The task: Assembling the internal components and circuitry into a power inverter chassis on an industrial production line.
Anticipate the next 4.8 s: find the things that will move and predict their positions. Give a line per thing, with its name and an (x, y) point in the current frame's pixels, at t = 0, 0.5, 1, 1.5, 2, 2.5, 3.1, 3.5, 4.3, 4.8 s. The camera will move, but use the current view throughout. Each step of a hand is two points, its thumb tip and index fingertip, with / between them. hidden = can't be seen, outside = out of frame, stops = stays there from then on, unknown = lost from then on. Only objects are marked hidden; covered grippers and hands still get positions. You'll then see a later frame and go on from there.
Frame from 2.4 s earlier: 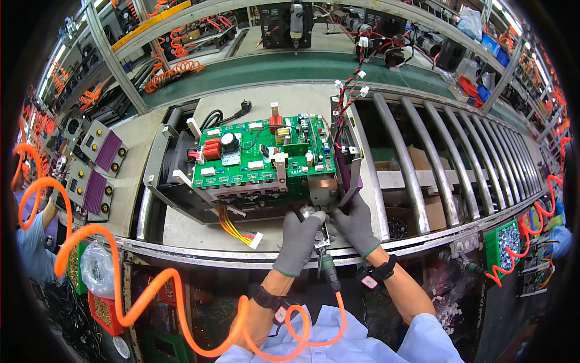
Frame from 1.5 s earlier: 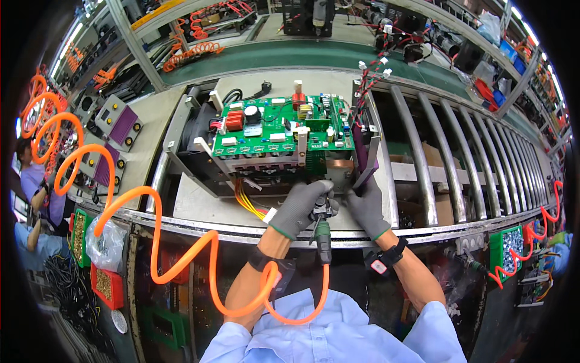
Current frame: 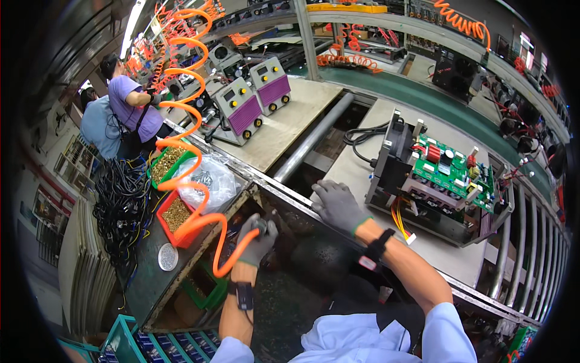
inverter assembly with green circuit board: (440, 181) (444, 186) (508, 227) (550, 272) hidden hidden hidden hidden hidden hidden
beige pallet board: (412, 186) (418, 183) (483, 212) (540, 241) hidden hidden hidden hidden hidden hidden
green and black pneumatic driver with orange hose: (261, 227) (254, 178) (260, 183) stops
beige pallet board: (276, 118) (276, 118) (276, 118) (285, 116) (284, 117) (289, 121) (338, 140) (363, 145) (363, 154) (371, 160)
grey chassis with purple panel, fan and power cord: (228, 113) (228, 113) (228, 113) (228, 113) (232, 112) (240, 118) (286, 132) (323, 148) (349, 167) (359, 170)
grey chassis with purple panel and fan: (263, 84) (263, 84) (263, 84) (263, 84) (266, 85) (275, 86) (323, 94) (354, 99) (379, 114) (381, 116)
left hand: (256, 221)/(259, 223) (253, 182)/(258, 180) (276, 188)/(282, 192) (283, 152)/(266, 146) (275, 148)/(256, 148) (296, 161)/(275, 157) (374, 209)/(351, 193) (401, 242)/(387, 226) (409, 225)/(402, 222) (350, 202)/(338, 191)
right hand: (315, 204)/(316, 189) (320, 200)/(321, 196) (417, 260)/(416, 249) (506, 299)/(512, 291) (473, 285)/(481, 273) (470, 287)/(479, 273) (391, 224)/(394, 206) (392, 208)/(392, 197) (408, 211)/(407, 199) (413, 215)/(410, 202)

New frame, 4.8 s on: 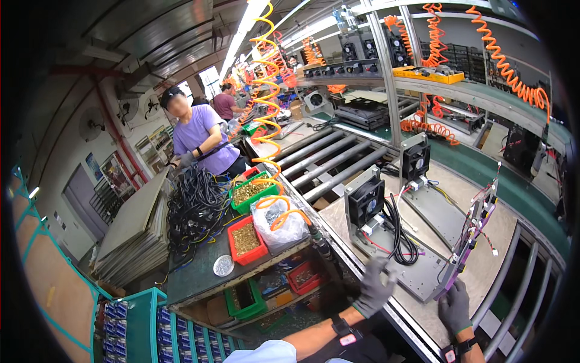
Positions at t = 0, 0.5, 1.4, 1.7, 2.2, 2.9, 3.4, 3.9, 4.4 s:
grey chassis with purple panel, fan and power cord: (405, 250) (412, 251) (434, 266) (433, 271) (432, 262) (428, 266) (428, 267) (451, 289) (484, 322)
grey chassis with purple panel and fan: (441, 200) (449, 201) (449, 201) (449, 201) (451, 204) (364, 152) (341, 159) stops
left hand: (393, 273)/(386, 261) (362, 236)/(359, 231) (374, 261)/(370, 261) (371, 262)/(368, 262) (378, 261)/(377, 258) (385, 259)/(384, 244) (377, 261)/(379, 246) (393, 277)/(391, 273) (420, 282)/(423, 266)
right hand: (446, 298)/(447, 285) (451, 302)/(452, 290) (491, 287)/(487, 286) (512, 204)/(509, 217) (496, 244)/(499, 212) (404, 130)/(401, 147) (526, 171)/(523, 163) (469, 337)/(477, 334) (504, 343)/(513, 336)

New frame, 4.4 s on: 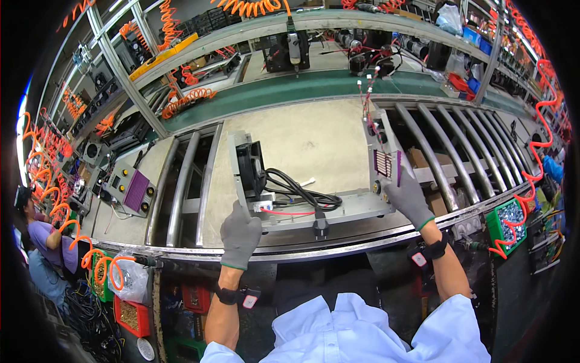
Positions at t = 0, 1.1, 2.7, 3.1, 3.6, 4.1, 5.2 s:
grey chassis with purple panel, fan and power cord: (317, 195) (318, 204) (321, 189) (343, 205) (338, 195) (314, 184) (308, 180)
left hand: (250, 219)/(242, 206) (266, 219)/(252, 203) (267, 195)/(259, 191) (282, 189)/(272, 183) (260, 181)/(274, 174) (228, 213)/(250, 211) (131, 313)/(130, 312)
right hand: (384, 182)/(388, 171) (310, 202)/(303, 198) (297, 171)/(300, 168) (255, 164)/(258, 166) (320, 210)/(331, 197) (291, 197)/(285, 165) (335, 184)/(336, 168)

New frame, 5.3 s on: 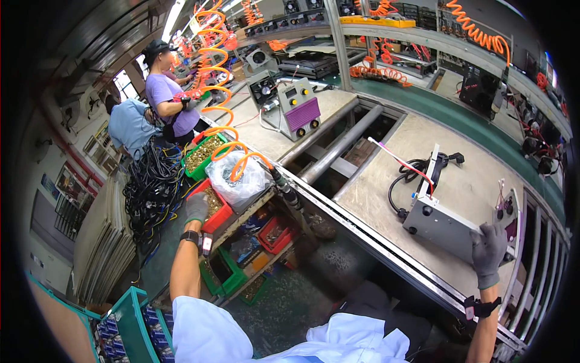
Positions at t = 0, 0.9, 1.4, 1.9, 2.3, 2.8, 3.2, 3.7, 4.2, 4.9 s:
silver pneumatic screwdriver with red hose: hidden hidden hidden outside (492, 361) (419, 338) (396, 326) (380, 310) (371, 304) (399, 301)
left hand: (209, 198)/(207, 197) (208, 201)/(206, 200) (396, 249)/(398, 244) (436, 267)/(438, 260) (421, 255)/(423, 252) (422, 287)/(419, 292) (389, 277)/(387, 282) (366, 266)/(369, 269) (342, 257)/(350, 257) (236, 174)/(236, 172)
right hand: (475, 234)/(484, 230) (475, 247)/(488, 233) (486, 271)/(497, 258) outside outside (404, 362)/(416, 352) (391, 351)/(393, 339) (378, 334)/(381, 322) (364, 330)/(373, 316) (386, 326)/(395, 315)

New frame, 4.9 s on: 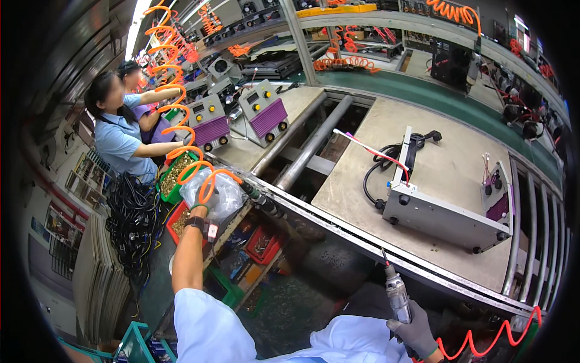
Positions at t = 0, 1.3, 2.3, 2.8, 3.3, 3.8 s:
silver pneumatic screwdriver with red hose: (398, 297) (444, 307) (449, 294) (432, 302) stops
left hand: (209, 191)/(208, 188) (411, 242)/(411, 237) (432, 176)/(433, 177) (414, 244)/(416, 237) stops
right hand: (389, 324)/(396, 311) (426, 331)/(434, 322) (431, 316)/(437, 307) (415, 327)/(424, 314) stops

